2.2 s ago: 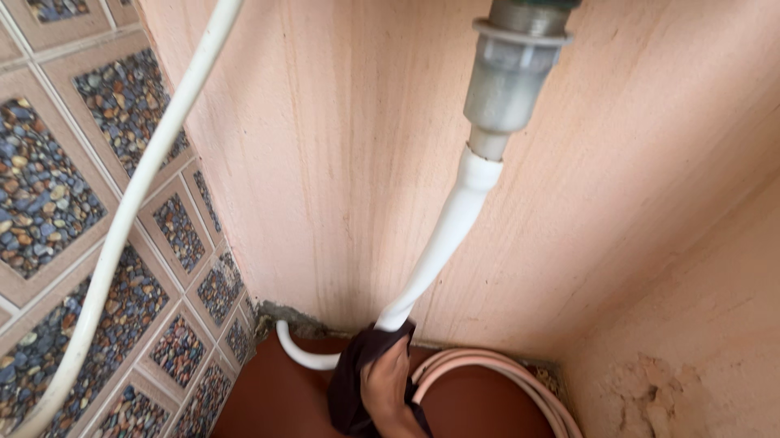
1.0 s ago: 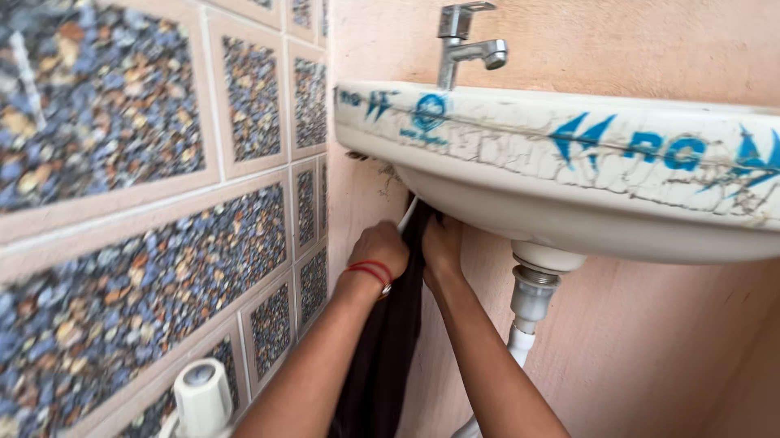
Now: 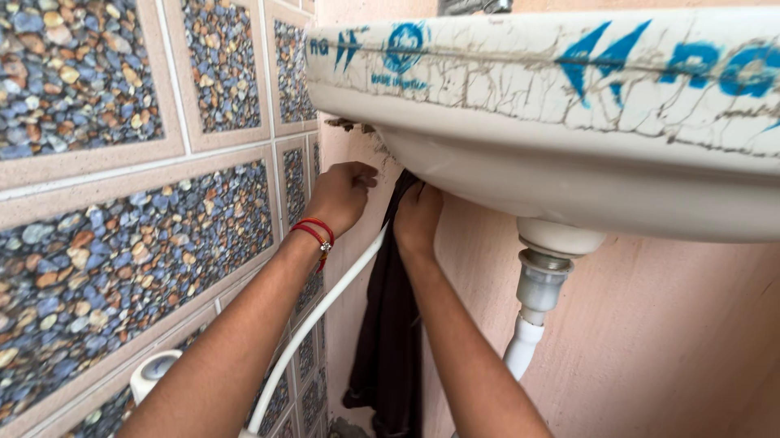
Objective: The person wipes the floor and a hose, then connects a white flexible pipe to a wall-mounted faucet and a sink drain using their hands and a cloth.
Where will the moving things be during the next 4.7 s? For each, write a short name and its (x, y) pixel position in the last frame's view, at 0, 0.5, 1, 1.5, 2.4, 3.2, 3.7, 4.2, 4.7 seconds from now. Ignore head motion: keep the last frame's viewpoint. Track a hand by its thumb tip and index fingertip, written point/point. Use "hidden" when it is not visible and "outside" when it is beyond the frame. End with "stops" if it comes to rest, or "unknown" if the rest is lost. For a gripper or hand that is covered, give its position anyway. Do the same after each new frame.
dark maroon cloth: (388, 322) (358, 358) (313, 409) outside (352, 357) (326, 321) outside outside outside
left hand: (364, 179)/(372, 176) (414, 182)/(407, 173) (407, 163)/(394, 141) (396, 244)/(387, 248) (318, 322)/(324, 311) (352, 394)/(345, 374) outside outside outside
right hand: (418, 182)/(411, 177) (385, 237)/(384, 224) (327, 300)/(331, 290) (295, 355)/(312, 329) (376, 245)/(367, 242) (333, 320)/(323, 322) (318, 344)/(306, 347) (295, 374)/(288, 383) (265, 418)/(267, 402)

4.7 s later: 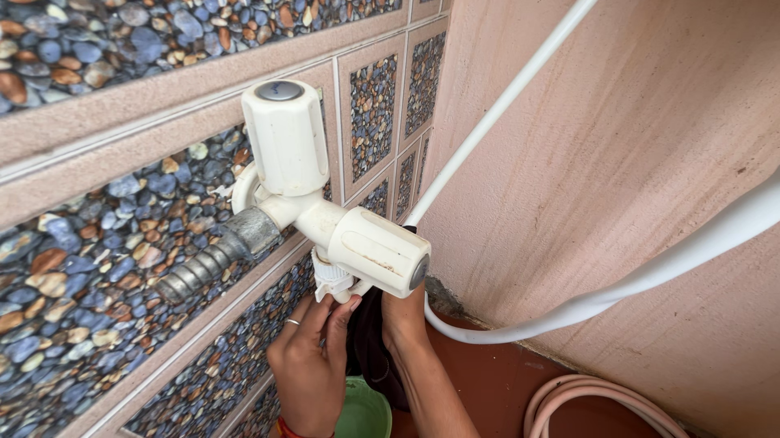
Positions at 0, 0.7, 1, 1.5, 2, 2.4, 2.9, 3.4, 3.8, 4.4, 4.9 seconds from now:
dark maroon cloth: (370, 347) (407, 321) (456, 250) (396, 332) (363, 361) (340, 367) (386, 370) (404, 365) (400, 357) (351, 351) (376, 391)
left hand: (344, 305)/(339, 290) (342, 311)/(332, 297) (342, 327)/(327, 307) (334, 314)/(324, 300) (336, 315)/(332, 303) (322, 329)/(323, 306) (331, 341)/(320, 285) (327, 280)/(358, 266) (330, 256)/(370, 267) (310, 248)/(342, 297) (301, 236)/(339, 236)
right hand: (384, 251)/(383, 237) (450, 230)/(454, 213) (492, 110)/(473, 119) (421, 205)/(411, 209) (379, 309)/(380, 303) (363, 310)/(365, 303) (391, 340)/(395, 311) (399, 335)/(398, 315) (412, 333)/(403, 296) (349, 298)/(374, 276) (369, 311)/(361, 274)

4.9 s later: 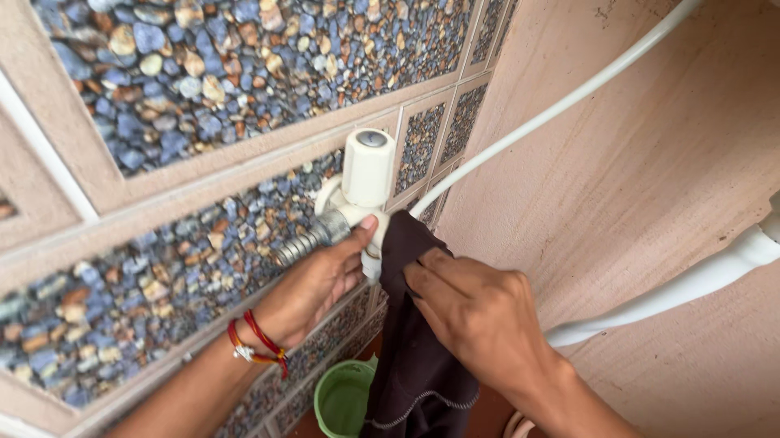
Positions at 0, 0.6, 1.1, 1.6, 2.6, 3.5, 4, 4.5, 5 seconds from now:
dark maroon cloth: (412, 341) (412, 357) (454, 336) (411, 344) (394, 351) (414, 337) (396, 328) (399, 306) (394, 289)
left hand: (367, 223)/(384, 227) (362, 217)/(373, 233) (401, 302)/(389, 254) (396, 313)/(363, 246) (385, 311)/(355, 255) (376, 303)/(368, 274) (369, 307)/(361, 283) (385, 223)/(351, 159) (387, 216)/(359, 169)
right hand: (413, 286)/(413, 259) (413, 233)/(416, 251) (494, 240)/(471, 216) (425, 265)/(408, 256) (427, 262)/(408, 256) (444, 259)/(425, 254) (421, 246)/(401, 236) (427, 201)/(415, 193) (410, 174)/(387, 160)

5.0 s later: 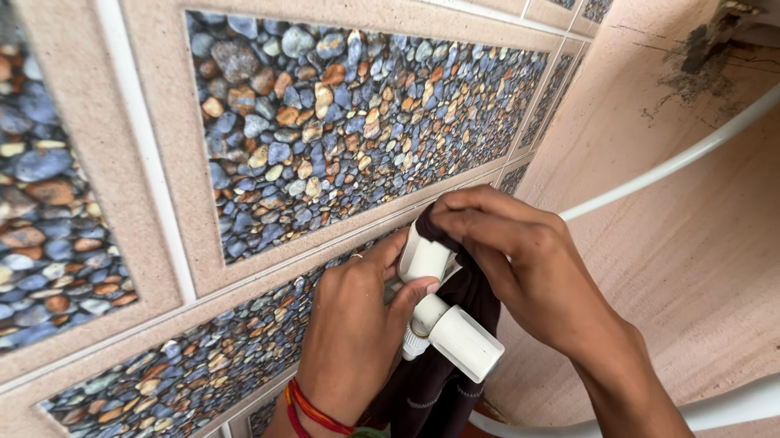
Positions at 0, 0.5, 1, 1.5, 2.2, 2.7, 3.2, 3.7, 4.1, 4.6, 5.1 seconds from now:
dark maroon cloth: (441, 371) (441, 379) (433, 383) (418, 388) (416, 397) (410, 404) (418, 405) (476, 433) (378, 424) outside outside
left hand: (433, 284)/(404, 228) (429, 286)/(406, 232) (419, 282)/(404, 222) (417, 283)/(401, 222) (418, 295)/(404, 226) (409, 295)/(401, 233) (413, 301)/(395, 238) (343, 332)/(340, 296) (344, 337)/(341, 304) (345, 331)/(341, 296) (369, 338)/(375, 306)
right hand: (463, 242)/(440, 225) (448, 228)/(428, 219) (465, 263)/(461, 260) (456, 282)/(448, 277) (441, 283)/(432, 271) (446, 283)/(427, 264) (449, 262)/(433, 245) (526, 344)/(519, 335) (400, 337)/(401, 299) (388, 351)/(387, 320) (419, 374)/(428, 346)

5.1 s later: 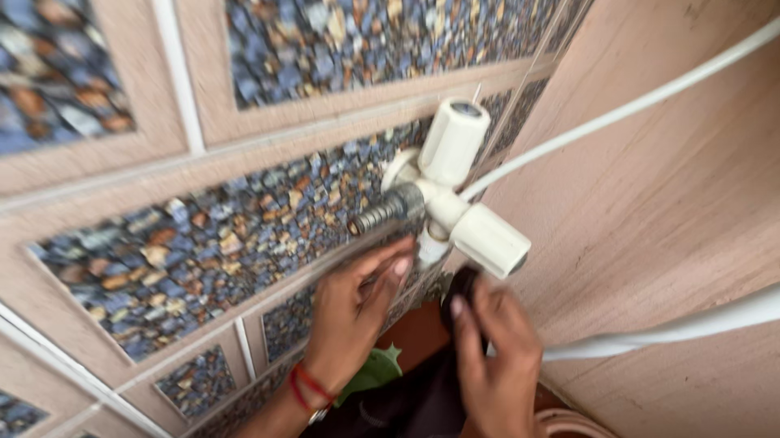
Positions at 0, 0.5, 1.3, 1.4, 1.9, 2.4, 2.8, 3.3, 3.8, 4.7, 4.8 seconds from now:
dark maroon cloth: (420, 389) (427, 370) (432, 372) (430, 372) (433, 364) (439, 356) (438, 354) (438, 355) (431, 355) (444, 350) (446, 358)
left hand: (406, 266)/(411, 238) (410, 238)/(422, 223) (439, 264)/(432, 239) (439, 261)/(432, 239) (438, 254)/(430, 225) (435, 257)/(425, 227) (439, 252)/(437, 225) (446, 253)/(441, 231) (447, 245)/(440, 215) (441, 247)/(438, 212) (441, 247)/(437, 208)
right hand: (454, 302)/(463, 277) (469, 256)/(462, 246) (446, 273)/(453, 246) (444, 268)/(455, 242) (449, 262)/(459, 235) (449, 263)/(457, 231) (448, 256)/(458, 234) (452, 270)/(446, 220) (452, 256)/(455, 232) (508, 252)/(490, 232) (516, 249)/(494, 232)

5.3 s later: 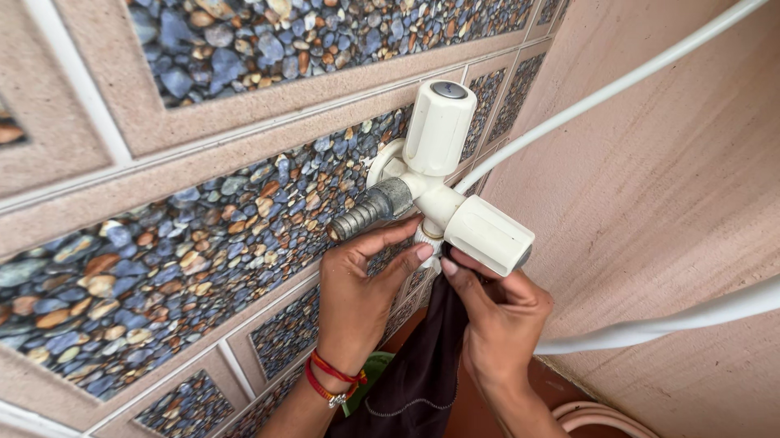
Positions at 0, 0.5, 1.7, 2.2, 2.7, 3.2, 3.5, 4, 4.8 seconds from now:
dark maroon cloth: (420, 371) (420, 358) (488, 289) (530, 288) (469, 316) (521, 324) (641, 350) (660, 404) (569, 395)
green plastic mug: (372, 372) (372, 372) (372, 372) (372, 372) (372, 372) (372, 372) (431, 369) (445, 351) (483, 315)
left hand: (428, 253)/(421, 224) (425, 255)/(420, 222) (435, 249)/(430, 225) (430, 245)/(425, 217) (440, 234)/(433, 214) (382, 307)/(377, 294) (398, 363)/(375, 353) (427, 369)/(419, 350) (503, 358)/(515, 337)
right hand: (451, 266)/(461, 246) (473, 238)/(476, 221) (548, 137)/(539, 116) (527, 170)/(522, 153) (461, 233)/(458, 206) (620, 266)/(609, 250) outside outside (579, 316)/(586, 300)

